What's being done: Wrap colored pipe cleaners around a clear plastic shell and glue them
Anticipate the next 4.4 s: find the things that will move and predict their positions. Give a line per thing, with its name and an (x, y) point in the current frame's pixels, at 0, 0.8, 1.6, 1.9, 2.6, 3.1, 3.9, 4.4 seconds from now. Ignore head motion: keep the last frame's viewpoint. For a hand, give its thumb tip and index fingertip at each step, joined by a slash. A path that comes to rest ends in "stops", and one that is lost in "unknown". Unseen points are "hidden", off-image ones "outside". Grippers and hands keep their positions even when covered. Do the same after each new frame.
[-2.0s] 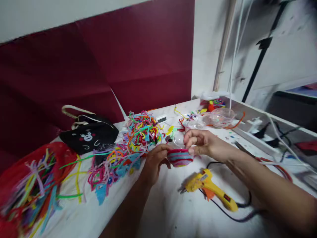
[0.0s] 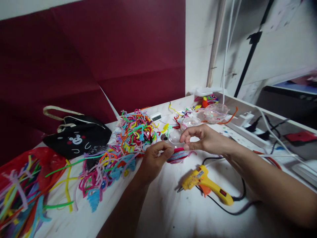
clear plastic shell wrapped in pipe cleaners: (177, 153) (174, 149) (177, 148) (178, 152) (174, 151) (174, 152) (172, 151) (172, 150)
left hand: (177, 146)/(170, 157) (171, 144)/(168, 153) (169, 145)/(169, 151) (176, 150)/(175, 158) (171, 147)/(170, 155) (170, 147)/(170, 155) stops
right hand: (180, 151)/(181, 144) (175, 146)/(182, 138) (178, 148)/(183, 147) (176, 153)/(183, 153) (174, 148)/(173, 146) (177, 144)/(175, 147) (176, 145)/(178, 153) (175, 145)/(177, 153)

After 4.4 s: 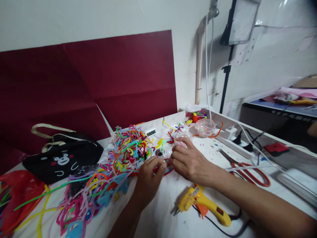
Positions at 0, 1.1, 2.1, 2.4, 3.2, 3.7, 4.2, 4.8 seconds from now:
right hand: (169, 160)/(172, 170) (170, 158)/(172, 166) (169, 157)/(173, 165) (170, 157)/(174, 164) (171, 158)/(173, 166) (173, 156)/(173, 162) (172, 157)/(169, 157) (172, 163)/(166, 161)

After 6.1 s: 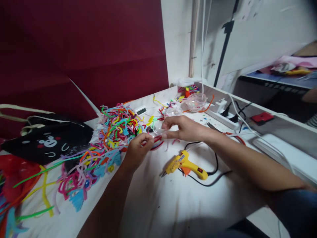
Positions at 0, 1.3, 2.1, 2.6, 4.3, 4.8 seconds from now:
clear plastic shell wrapped in pipe cleaners: (156, 141) (150, 137) (156, 140) (157, 140) stops
yellow hot glue gun: (183, 163) (189, 128) (190, 139) (190, 140) hidden (191, 144)
left hand: (154, 140)/(152, 143) (148, 134)/(147, 136) (155, 137)/(154, 140) stops
right hand: (162, 136)/(163, 133) (184, 138)/(193, 133) (186, 150)/(186, 143) (186, 150)/(186, 144) unknown

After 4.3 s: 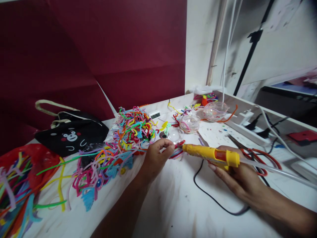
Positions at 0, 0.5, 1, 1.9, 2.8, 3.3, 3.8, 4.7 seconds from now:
clear plastic shell wrapped in pipe cleaners: (176, 149) (176, 150) (176, 150) (175, 151) (173, 148) (176, 151) (176, 149) (156, 138)
yellow hot glue gun: hidden (213, 156) (213, 156) (214, 145) (204, 183) stops
left hand: (175, 146)/(173, 149) (174, 146)/(172, 150) (174, 147)/(172, 150) (173, 146)/(171, 149) (171, 147)/(171, 149) (175, 152)/(175, 158) (173, 151)/(175, 157) (155, 138)/(156, 140)

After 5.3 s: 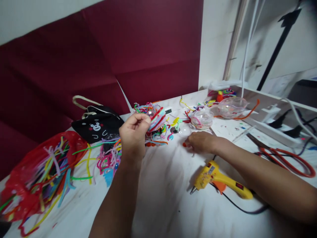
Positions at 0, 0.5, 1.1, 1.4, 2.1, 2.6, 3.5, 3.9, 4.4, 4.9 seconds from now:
clear plastic shell wrapped in pipe cleaners: (155, 118) (143, 107) (154, 109) (160, 112) (164, 113) (164, 113) (153, 109) (152, 109) (174, 121) (187, 130)
orange and light blue pipe cleaners: (158, 142) (152, 143) (168, 126) (178, 123) (176, 135) (173, 133) (167, 128) (180, 127) (196, 114) (195, 107)
left hand: (149, 117)/(145, 120) (132, 107)/(128, 109) (147, 107)/(142, 110) (153, 108)/(149, 111) (155, 108)/(151, 111) (156, 108)/(151, 111) (144, 106)/(142, 109) (143, 104)/(140, 109) (166, 120)/(162, 120) (185, 128)/(178, 132)
right hand: (193, 150)/(192, 151) (160, 147)/(160, 143) (181, 127)/(186, 130) (188, 126)/(186, 124) (195, 139)/(187, 136) unknown

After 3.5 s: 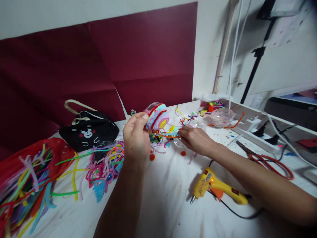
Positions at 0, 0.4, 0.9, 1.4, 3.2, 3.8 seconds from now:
clear plastic shell wrapped in pipe cleaners: (157, 116) (156, 117) (176, 128) (188, 137) (183, 137) (184, 140)
orange and light blue pipe cleaners: (168, 135) (184, 134) (198, 122) (202, 116) hidden (200, 117)
left hand: (148, 113)/(145, 116) (147, 112)/(144, 116) (169, 127)/(165, 127) (186, 135)/(179, 139) (180, 134)/(175, 136) (182, 136)/(175, 138)
right hand: (181, 137)/(180, 140) (183, 129)/(190, 136) (195, 122)/(198, 129) (191, 125)/(195, 131) unknown

